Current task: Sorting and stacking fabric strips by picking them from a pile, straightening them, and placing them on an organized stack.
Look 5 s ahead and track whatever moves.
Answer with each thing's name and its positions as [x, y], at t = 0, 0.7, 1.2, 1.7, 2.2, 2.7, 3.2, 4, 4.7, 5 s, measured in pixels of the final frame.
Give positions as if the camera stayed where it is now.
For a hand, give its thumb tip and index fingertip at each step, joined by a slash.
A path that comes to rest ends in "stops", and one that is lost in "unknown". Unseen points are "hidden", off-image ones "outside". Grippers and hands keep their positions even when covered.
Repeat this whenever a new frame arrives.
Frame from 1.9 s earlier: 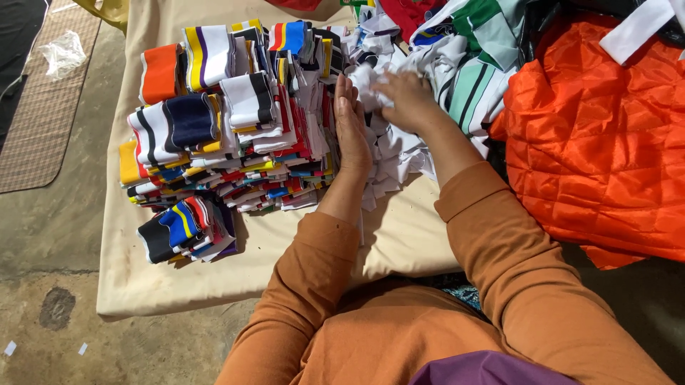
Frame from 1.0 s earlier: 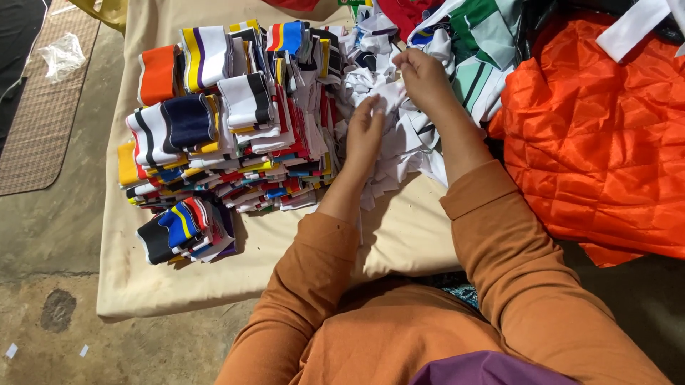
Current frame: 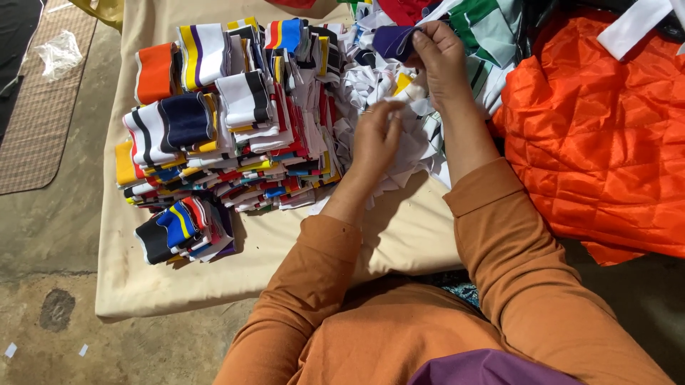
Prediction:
purple and white fabric strip: [394, 43] [379, 91] [373, 89] [387, 89] [393, 86] [383, 107] [380, 91] [377, 100] [380, 93] [383, 93]
left hand: [397, 114]/[405, 107] [381, 102]/[383, 95] [383, 101]/[383, 94] [384, 101]/[390, 103] [388, 102]/[404, 102] [357, 90]/[378, 99] [384, 104]/[387, 91] [358, 93]/[388, 96] [381, 100]/[388, 97] [385, 105]/[391, 103]
right hand: [413, 37]/[414, 35] [376, 75]/[374, 66] [376, 104]/[364, 79] [387, 64]/[384, 63] [396, 51]/[391, 48] [387, 102]/[369, 91] [383, 69]/[383, 83] [394, 105]/[376, 100] [381, 89]/[377, 86] [384, 87]/[384, 86]

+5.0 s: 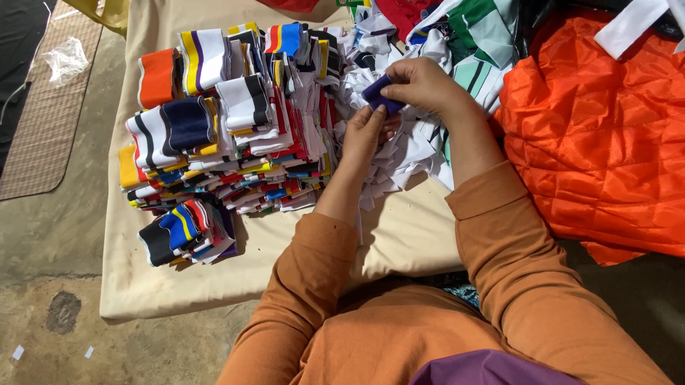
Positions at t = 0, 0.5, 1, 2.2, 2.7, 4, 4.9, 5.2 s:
purple and white fabric strip: [382, 96] [349, 51] [274, 31] [278, 38] stops
plain white fabric strip: hidden hidden hidden hidden [382, 93] [375, 95] [404, 69] [386, 102]
left hand: [385, 108]/[390, 106] [406, 128]/[406, 128] [398, 123]/[395, 130] [393, 121]/[404, 111] [363, 107]/[363, 88] [362, 96]/[365, 82] [362, 96]/[368, 72] [354, 91]/[382, 87]
right hand: [383, 91]/[384, 90] [352, 43]/[356, 29] [280, 24]/[271, 10] [412, 55]/[402, 50] [396, 85]/[394, 88] [385, 50]/[383, 89] [451, 3]/outside [372, 98]/[382, 100]

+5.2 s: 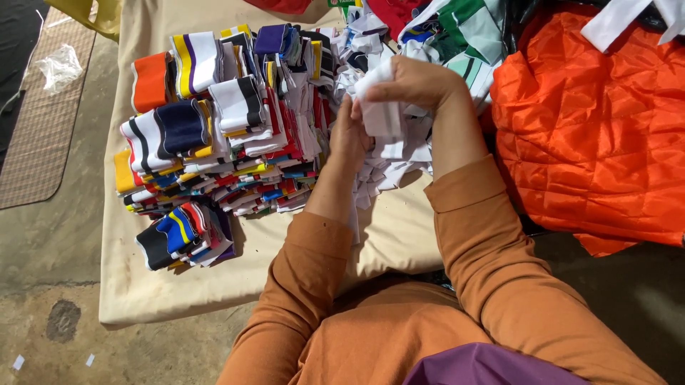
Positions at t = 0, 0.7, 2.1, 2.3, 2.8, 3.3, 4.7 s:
yellow and cream fabric strip: [388, 94] [388, 94] [383, 114] [374, 77] [378, 61] [383, 66] [394, 93]
left hand: [348, 91]/[375, 86] [363, 109]/[370, 114] [388, 125]/[381, 113] [381, 119]/[358, 83] [383, 106]/[379, 80] [347, 95]/[348, 95] [405, 131]/[402, 117]
right hand: [366, 97]/[375, 99] [430, 24]/[420, 22] [391, 105]/[386, 110] [378, 61]/[376, 61] [387, 30]/[381, 24] [420, 6]/[413, 9] [391, 73]/[396, 71]

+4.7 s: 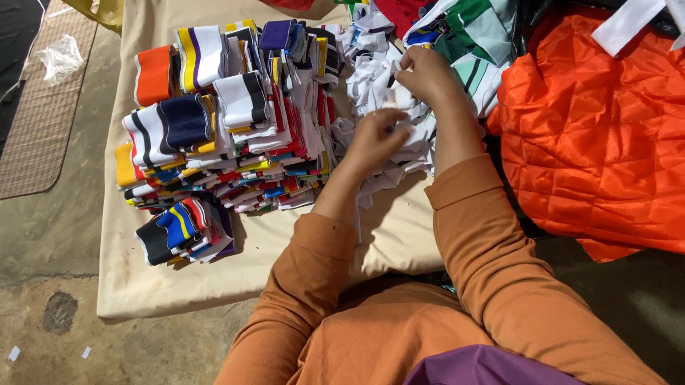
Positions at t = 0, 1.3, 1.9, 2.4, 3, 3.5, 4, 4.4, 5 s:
white fabric strip with black stripe: [400, 66] [380, 59] [382, 63] [372, 111] [386, 85] [389, 74] [398, 72] [373, 109] [366, 108]
left hand: [410, 130]/[407, 116] [389, 106]/[399, 101] [382, 115]/[391, 91] [349, 91]/[374, 72] [362, 96]/[375, 104] [326, 96]/[340, 66] [401, 140]/[423, 138] [351, 92]/[376, 73] [342, 89]/[358, 79]
right hand: [397, 71]/[402, 69] [408, 14]/[399, 4] [404, 18]/[402, 6] [387, 59]/[365, 58] [386, 31]/[381, 24] [394, 31]/[391, 23] outside [399, 36]/[397, 37] [383, 118]/[353, 109]

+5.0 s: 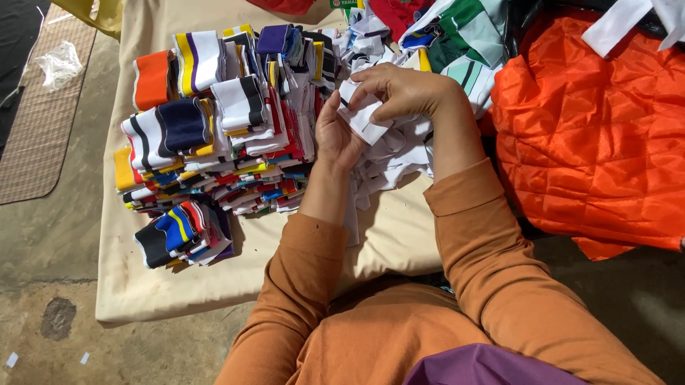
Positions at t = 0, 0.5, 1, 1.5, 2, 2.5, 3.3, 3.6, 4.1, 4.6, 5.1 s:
white fabric strip with black stripe: [364, 110] [366, 110] [364, 107] [373, 108] [375, 112] [374, 106] [386, 96] [379, 115] [378, 118] [373, 135] [373, 131]
left hand: [339, 91]/[355, 81] [352, 102]/[362, 87] [369, 114]/[363, 89] [370, 116]/[365, 94] [362, 104]/[365, 101] [361, 108]/[363, 106] [346, 97]/[378, 96] [373, 101]/[383, 100] [368, 96]/[389, 105] [338, 97]/[353, 94] [346, 93]/[349, 68]
right hand: [380, 120]/[351, 111] [380, 103]/[361, 108] [371, 111]/[365, 107] [370, 96]/[363, 97] [383, 114]/[377, 117] [377, 118]/[357, 108] [372, 53]/[367, 48] [362, 55]/[358, 48] [356, 63]/[355, 62] [355, 108]/[344, 101] [365, 76]/[357, 79]

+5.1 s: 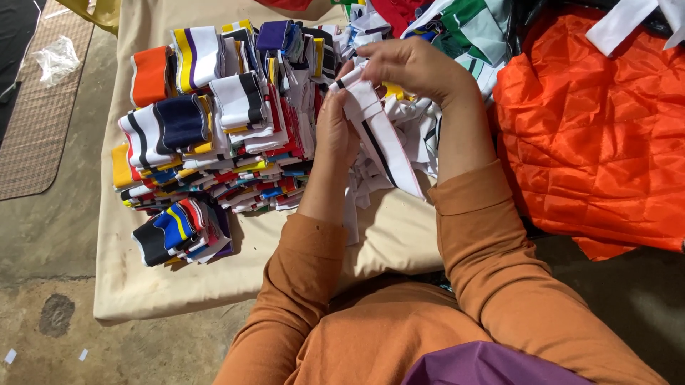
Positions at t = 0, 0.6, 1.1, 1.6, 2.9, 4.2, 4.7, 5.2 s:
white fabric strip with black stripe: [375, 128] [382, 101] [382, 97] [383, 112] [388, 105] [377, 103] [379, 90] [386, 92]
left hand: [347, 90]/[351, 65] [375, 98]/[384, 85] [384, 107]/[394, 107] [383, 112]/[382, 118] [378, 95]/[378, 99] [361, 77]/[364, 67] [376, 86]/[365, 63] [382, 90]/[387, 99]
right hand: [367, 73]/[359, 76] [372, 42]/[367, 41] [383, 39]/[379, 35] [390, 61]/[394, 55] [396, 55]/[392, 54] [393, 55]/[382, 40] [384, 50]/[379, 71] [392, 43]/[386, 59]

